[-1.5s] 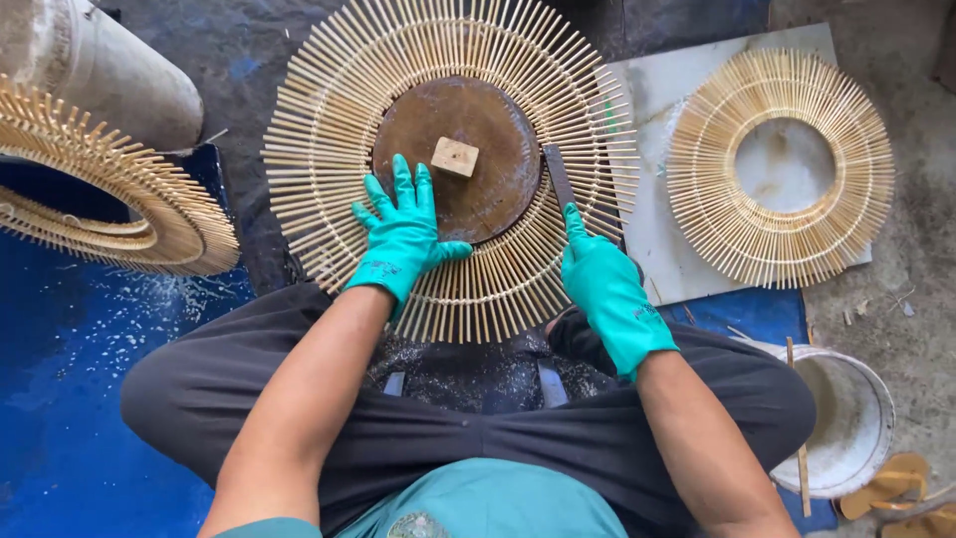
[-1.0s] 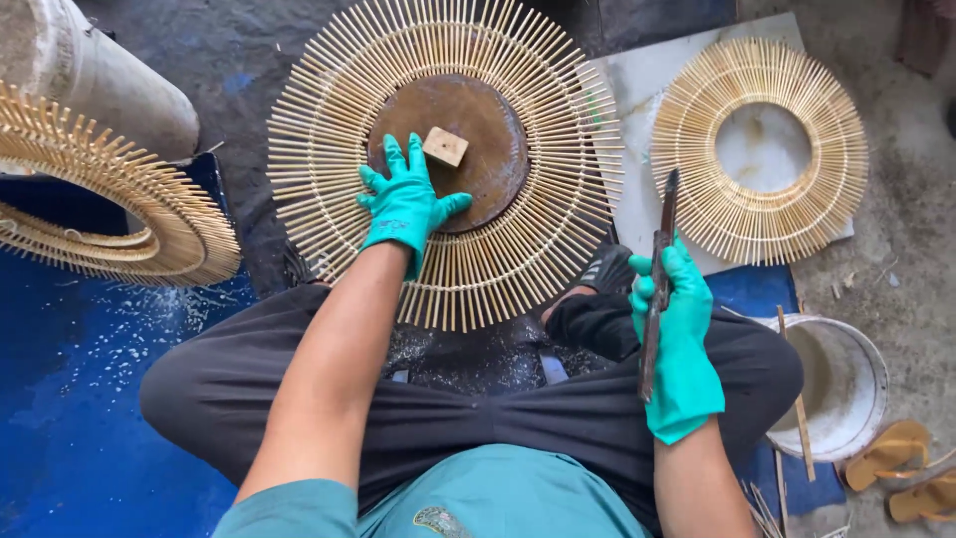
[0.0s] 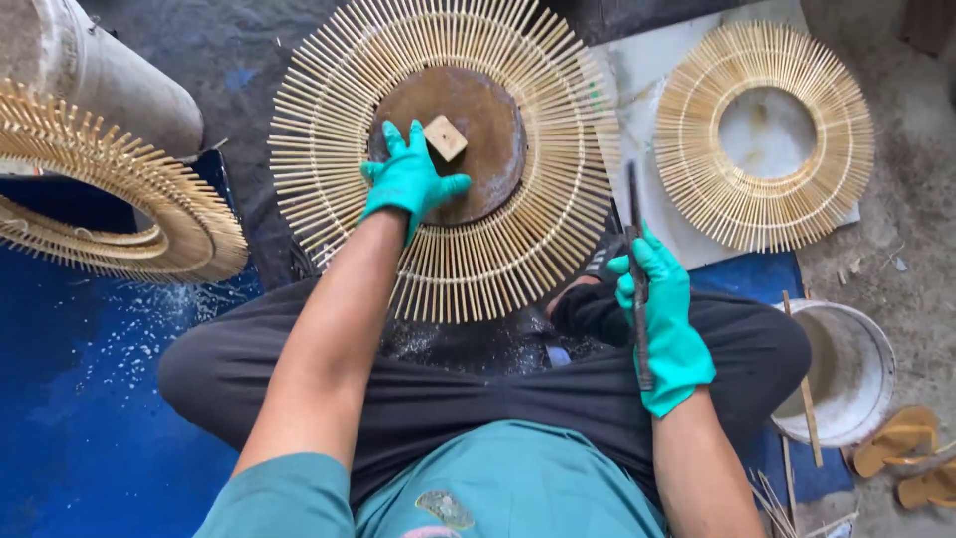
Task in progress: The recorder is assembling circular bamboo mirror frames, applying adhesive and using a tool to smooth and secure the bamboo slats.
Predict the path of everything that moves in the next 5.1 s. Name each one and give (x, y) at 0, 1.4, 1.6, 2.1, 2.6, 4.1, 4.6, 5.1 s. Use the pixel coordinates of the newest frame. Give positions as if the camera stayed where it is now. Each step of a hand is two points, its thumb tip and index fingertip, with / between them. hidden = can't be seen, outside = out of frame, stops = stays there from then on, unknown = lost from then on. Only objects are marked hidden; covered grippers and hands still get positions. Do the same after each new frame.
round bamboo sunburst frame: (445, 145) (450, 154) (450, 153) (454, 162) (445, 151) (441, 150) (445, 164) (440, 161)
brown turntable with wooden center block: (445, 142) (450, 151) (451, 149) (454, 159) (446, 147) (441, 147) (445, 161) (442, 158)
left hand: (469, 184)/(412, 116) (465, 211)/(434, 131) (477, 205)/(434, 135) (466, 205)/(431, 126) (469, 200)/(425, 126) (451, 206)/(413, 128) (439, 211)/(419, 127) (435, 210)/(425, 125)

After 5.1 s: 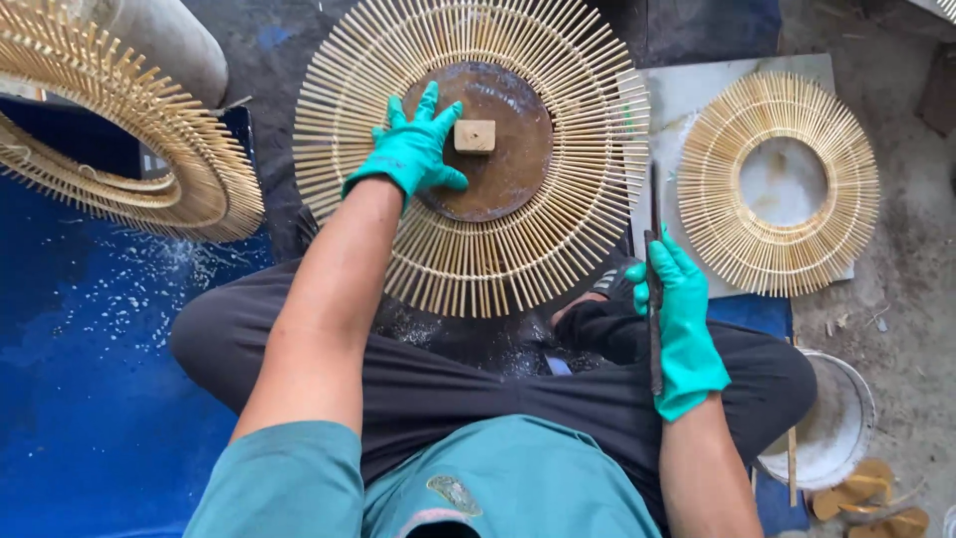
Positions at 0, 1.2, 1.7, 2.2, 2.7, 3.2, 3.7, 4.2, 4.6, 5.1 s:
long flat metal blade tool: (654, 279) (641, 312) (642, 294) (648, 289) (647, 285) (641, 280) (646, 279) (643, 273) (645, 280) (640, 274)
left hand: (460, 192)/(461, 102) (477, 198)/(446, 118) (481, 188)/(440, 103) (470, 194)/(450, 103) (483, 186)/(444, 107) (473, 199)/(450, 114) (487, 183)/(436, 110) (474, 189)/(437, 103) (465, 192)/(445, 103) (482, 186)/(446, 107)
right hand: (655, 252)/(653, 235) (646, 279)/(640, 268) (648, 263)/(646, 247) (647, 255)/(640, 242) (647, 252)/(646, 232) (651, 249)/(648, 235) (646, 245)/(642, 230) (648, 245)/(643, 230) (644, 250)/(642, 235) (646, 244)/(645, 226)

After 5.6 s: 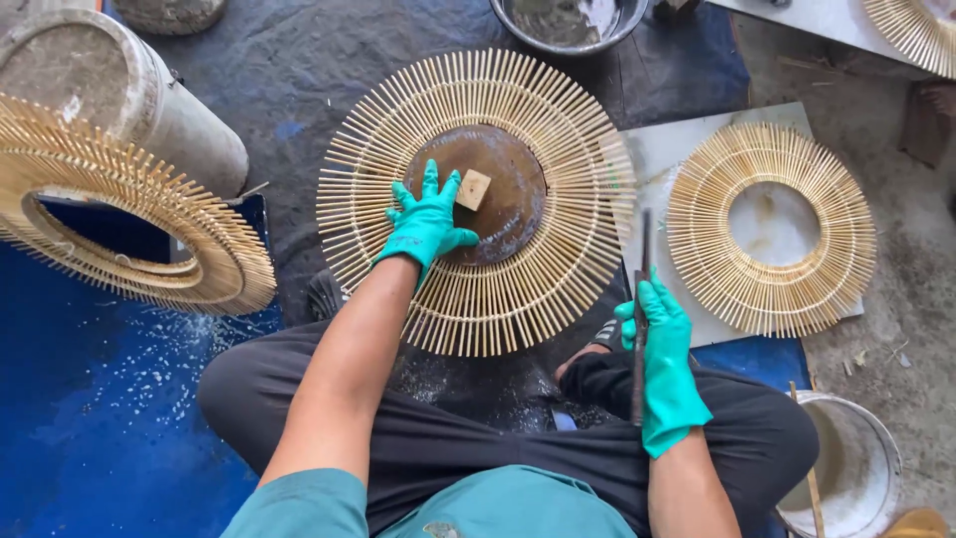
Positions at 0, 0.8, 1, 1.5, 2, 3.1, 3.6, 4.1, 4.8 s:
long flat metal blade tool: (641, 317) (642, 321) (638, 325) (646, 323) (642, 323) (654, 330) (648, 326) (638, 333) (639, 337)
round bamboo sunburst frame: (475, 196) (478, 202) (476, 199) (480, 195) (479, 195) (488, 211) (480, 203) (485, 199) (476, 197)
brown turntable with wooden center block: (474, 193) (478, 198) (476, 194) (481, 191) (480, 191) (487, 208) (480, 200) (487, 195) (477, 193)
left hand: (473, 242)/(453, 170) (474, 247)/(462, 175) (474, 245)/(457, 172) (486, 242)/(456, 165) (492, 243)/(457, 171) (470, 254)/(477, 173) (454, 249)/(481, 170) (479, 249)/(473, 167) (499, 233)/(443, 172)

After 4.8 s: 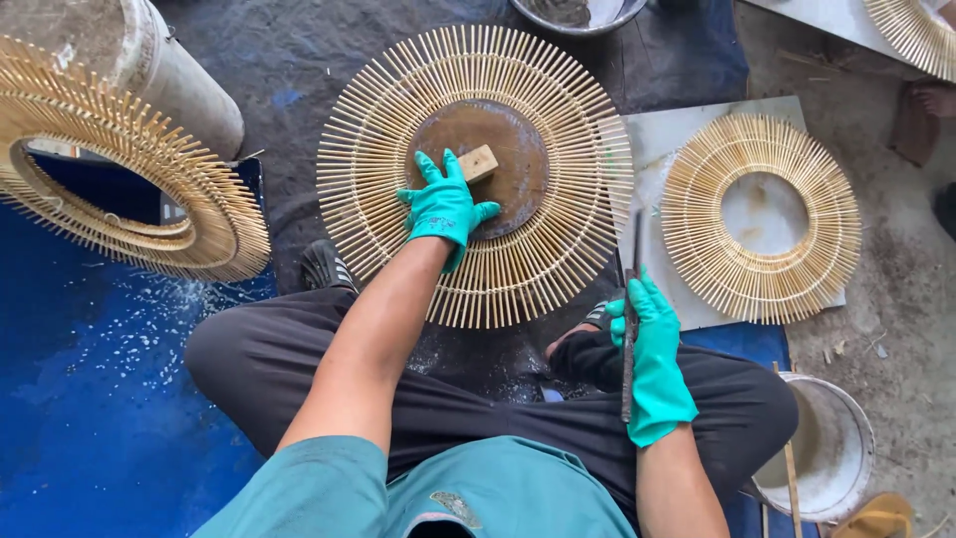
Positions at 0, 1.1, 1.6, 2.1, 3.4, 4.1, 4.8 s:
long flat metal blade tool: (632, 317) (642, 317) (646, 308) (679, 251) (578, 125) (649, 170) (753, 191)
round bamboo sunburst frame: (475, 172) (473, 177) (482, 178) (499, 176) (505, 162) (488, 127) (722, 190)
brown turntable with wooden center block: (476, 167) (507, 184) (512, 186) (470, 186) stops
left hand: (497, 209)/(443, 146) (473, 233)/(454, 175) (475, 236)/(451, 182) (371, 236)/(368, 233) (369, 240)/(375, 230) (371, 205)/(381, 193) (627, 193)/(644, 200)
right hand: (634, 286)/(632, 271) (648, 280)/(640, 273) (648, 276)/(641, 266) (678, 235)/(663, 222) (505, 157)/(513, 147) (631, 174)/(629, 152) (752, 183)/(732, 173)

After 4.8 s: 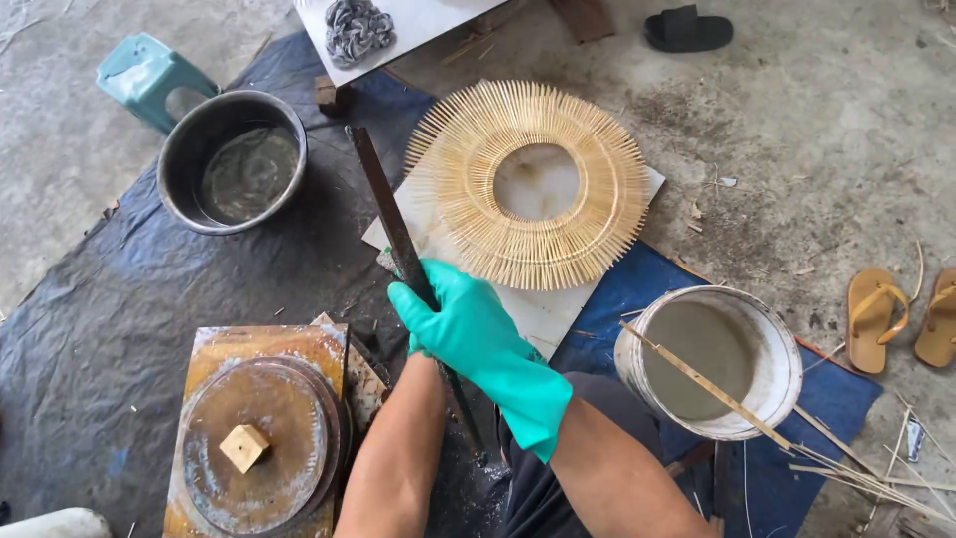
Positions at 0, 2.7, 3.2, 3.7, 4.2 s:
long flat metal blade tool: (415, 281) hidden (413, 277) (439, 290) (425, 294)
round bamboo sunburst frame: (535, 182) (573, 167) stops
round bamboo sunburst frame with hanging loop: hidden outside outside (261, 382) (285, 378)
left hand: (429, 283)/(448, 274) outside outside (380, 440)/(329, 392) (260, 338)/(231, 320)

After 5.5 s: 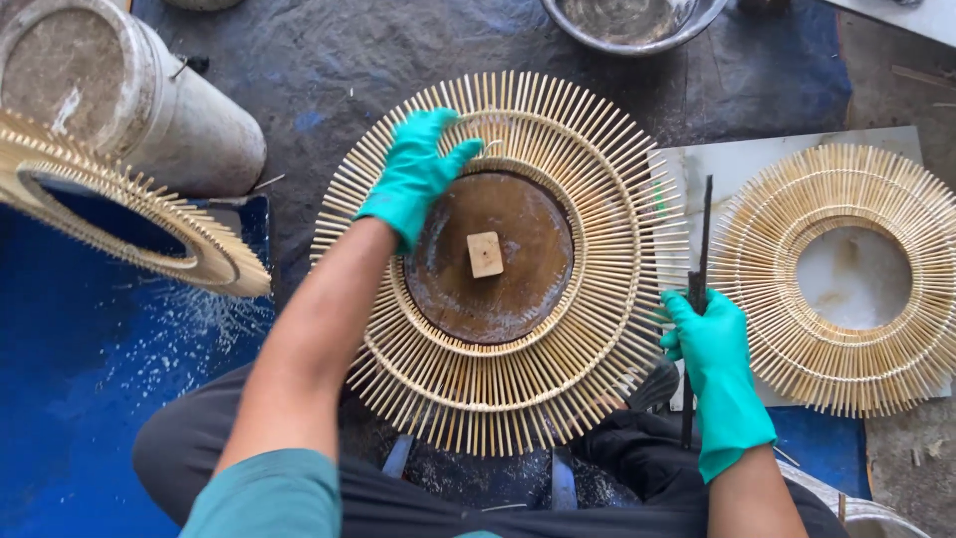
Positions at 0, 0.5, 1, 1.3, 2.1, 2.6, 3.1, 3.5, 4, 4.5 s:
long flat metal blade tool: (698, 306) (693, 291) (705, 283) (720, 290) (694, 278) (844, 334) (642, 428) (668, 447) (689, 477) (687, 460)
round bamboo sunburst frame with hanging loop: (493, 257) (494, 259) (495, 260) (496, 247) (500, 260) (510, 265) stops
brown turntable with wooden center block: (487, 256) (493, 260) (494, 259) (493, 245) (492, 260) (503, 259) (509, 264) stops
left hand: (471, 145)/(448, 118) (338, 266)/(317, 251) (345, 271)/(329, 260) (365, 303)/(320, 279) (533, 297)/(478, 214) (512, 320)/(464, 245) (534, 337)/(484, 244) (534, 327)/(483, 241) (514, 340)/(491, 240) (522, 337)/(495, 236)
right hand: (666, 295)/(671, 301) (665, 286)/(669, 291) (680, 275)/(683, 277) (694, 275)/(695, 281) (674, 279)/(674, 285) (846, 347)/(831, 317) (648, 387)/(643, 355) (676, 411)/(669, 381) (700, 438)/(692, 407) (702, 431)/(696, 400)

